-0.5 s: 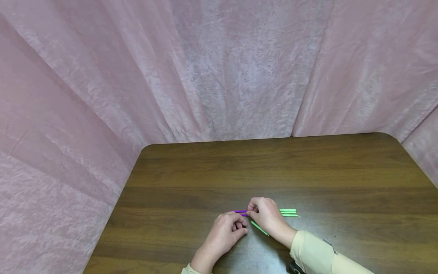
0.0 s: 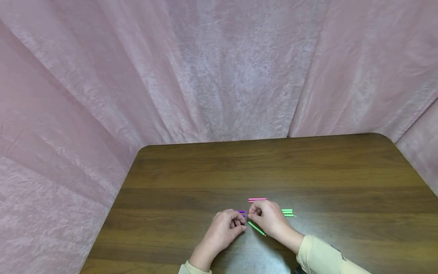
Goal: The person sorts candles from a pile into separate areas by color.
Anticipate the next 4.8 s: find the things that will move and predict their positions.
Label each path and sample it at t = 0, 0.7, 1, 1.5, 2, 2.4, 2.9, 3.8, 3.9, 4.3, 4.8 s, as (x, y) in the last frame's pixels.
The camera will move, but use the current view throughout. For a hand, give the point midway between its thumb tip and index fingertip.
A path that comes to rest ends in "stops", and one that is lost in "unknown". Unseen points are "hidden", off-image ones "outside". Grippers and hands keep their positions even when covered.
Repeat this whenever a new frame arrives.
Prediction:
green candle: (257, 228) (257, 228) (257, 228) (257, 228) (256, 228) (257, 229) (260, 228) (274, 223) (275, 223) (280, 220) (284, 219)
left hand: (243, 225) (244, 222) (246, 222) (248, 223) (248, 224) (247, 225) (247, 227) (262, 221) (263, 221) (268, 218) (272, 217)
right hand: (247, 215) (254, 221) (259, 224) (270, 229) (275, 229) (276, 230) (275, 233) (275, 239) (276, 240) stops

